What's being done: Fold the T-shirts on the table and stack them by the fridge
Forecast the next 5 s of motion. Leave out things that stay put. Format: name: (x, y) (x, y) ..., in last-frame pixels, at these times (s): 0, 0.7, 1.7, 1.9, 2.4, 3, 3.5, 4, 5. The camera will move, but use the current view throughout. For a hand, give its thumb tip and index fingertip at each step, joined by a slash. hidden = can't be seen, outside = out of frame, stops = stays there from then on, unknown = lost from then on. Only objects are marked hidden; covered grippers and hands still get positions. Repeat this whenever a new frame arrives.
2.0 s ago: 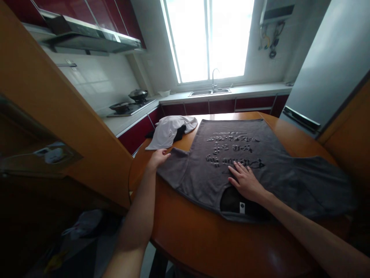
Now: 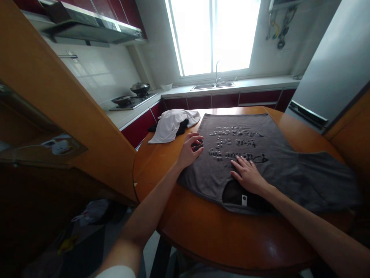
left hand: (204, 149)/(204, 139) (191, 147)/(195, 144) (204, 152)/(207, 145) (195, 148)/(198, 144) (194, 146)/(197, 142) (194, 146)/(195, 142) (205, 159)/(208, 150) (198, 165)/(202, 156) (205, 150)/(205, 143)
right hand: (233, 172)/(231, 162) (227, 162)/(225, 160) (211, 153)/(211, 152) (216, 153)/(211, 148) (213, 157)/(207, 146) (214, 154)/(209, 142) (215, 155)/(210, 150) (214, 155)/(211, 152) (211, 152)/(212, 146)

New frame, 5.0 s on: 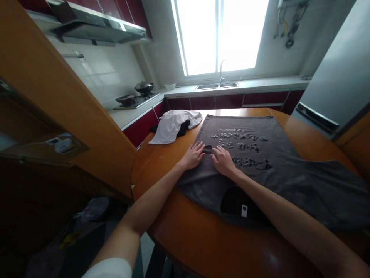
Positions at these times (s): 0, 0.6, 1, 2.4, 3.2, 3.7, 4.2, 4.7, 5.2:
left hand: (206, 154)/(206, 146) (205, 158)/(205, 148) (206, 159)/(206, 147) (201, 152)/(203, 144) (191, 150)/(195, 148) (196, 150)/(199, 145) (205, 157)/(207, 149) (205, 157)/(206, 149) (202, 155)/(203, 148)
right hand: (212, 156)/(213, 149) (209, 147)/(210, 147) (209, 145)/(208, 140) (207, 166)/(208, 155) (207, 166)/(208, 155) (207, 166)/(208, 155) (207, 161)/(207, 151) (206, 156)/(207, 147) unknown

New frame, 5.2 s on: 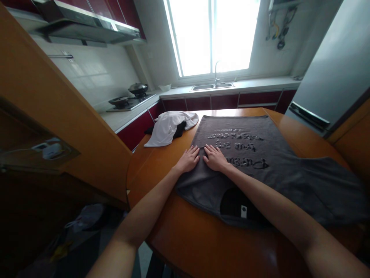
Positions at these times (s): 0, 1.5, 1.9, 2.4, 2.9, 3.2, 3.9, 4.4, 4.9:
left hand: (199, 157)/(201, 149) (201, 162)/(203, 153) (196, 174)/(199, 163) (198, 170)/(201, 159) (200, 155)/(200, 147) (200, 153)/(198, 144) (207, 158)/(206, 149) (208, 164)/(211, 154) (207, 163)/(209, 153)

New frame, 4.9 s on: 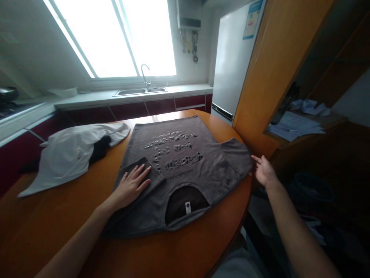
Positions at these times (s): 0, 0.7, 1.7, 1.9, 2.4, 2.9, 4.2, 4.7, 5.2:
left hand: (148, 180)/(150, 168) (148, 180)/(150, 168) (199, 172)/(205, 167) (198, 168)/(199, 168) (198, 162)/(199, 162) (208, 142)/(205, 142) (204, 150)/(207, 144) (214, 156)/(213, 147) (172, 147)/(170, 141)
right hand: (262, 155)/(252, 156) (206, 167)/(202, 158) (212, 138)/(212, 140) (217, 135)/(216, 138) (223, 135)/(218, 135) (229, 176)/(226, 161) (213, 168)/(213, 171) (213, 150)/(213, 143) (212, 142)/(213, 136)

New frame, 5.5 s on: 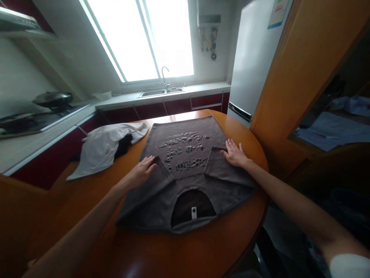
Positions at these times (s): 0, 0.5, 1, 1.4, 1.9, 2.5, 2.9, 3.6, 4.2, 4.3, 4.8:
left hand: (157, 163)/(155, 158) (158, 174)/(158, 164) (158, 174)/(158, 165) (158, 174)/(158, 165) (158, 174)/(158, 165) (152, 171)/(153, 167) (151, 171)/(152, 167) (150, 173)/(150, 165) (154, 174)/(152, 165) (154, 174)/(152, 165) (159, 177)/(158, 164)
right hand: (222, 150)/(225, 142) (206, 160)/(214, 150) (219, 149)/(230, 142) (232, 141)/(234, 138) (228, 146)/(228, 143) (232, 146)/(230, 148) (233, 145)/(232, 147) (234, 148)/(230, 145) (225, 154)/(223, 148) (225, 154)/(223, 147) (225, 153)/(225, 144)

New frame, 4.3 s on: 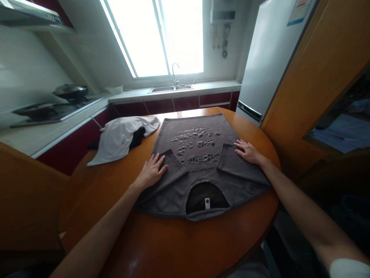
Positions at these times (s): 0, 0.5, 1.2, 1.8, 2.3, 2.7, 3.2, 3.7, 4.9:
left hand: (166, 165)/(164, 157) (171, 168)/(171, 155) stops
right hand: (236, 150)/(233, 143) (235, 149)/(235, 141) (236, 149)/(235, 142) (237, 145)/(238, 137) (237, 145)/(237, 137) (235, 149)/(233, 142) (235, 148)/(234, 141) (235, 148)/(236, 142) (237, 147)/(238, 142)

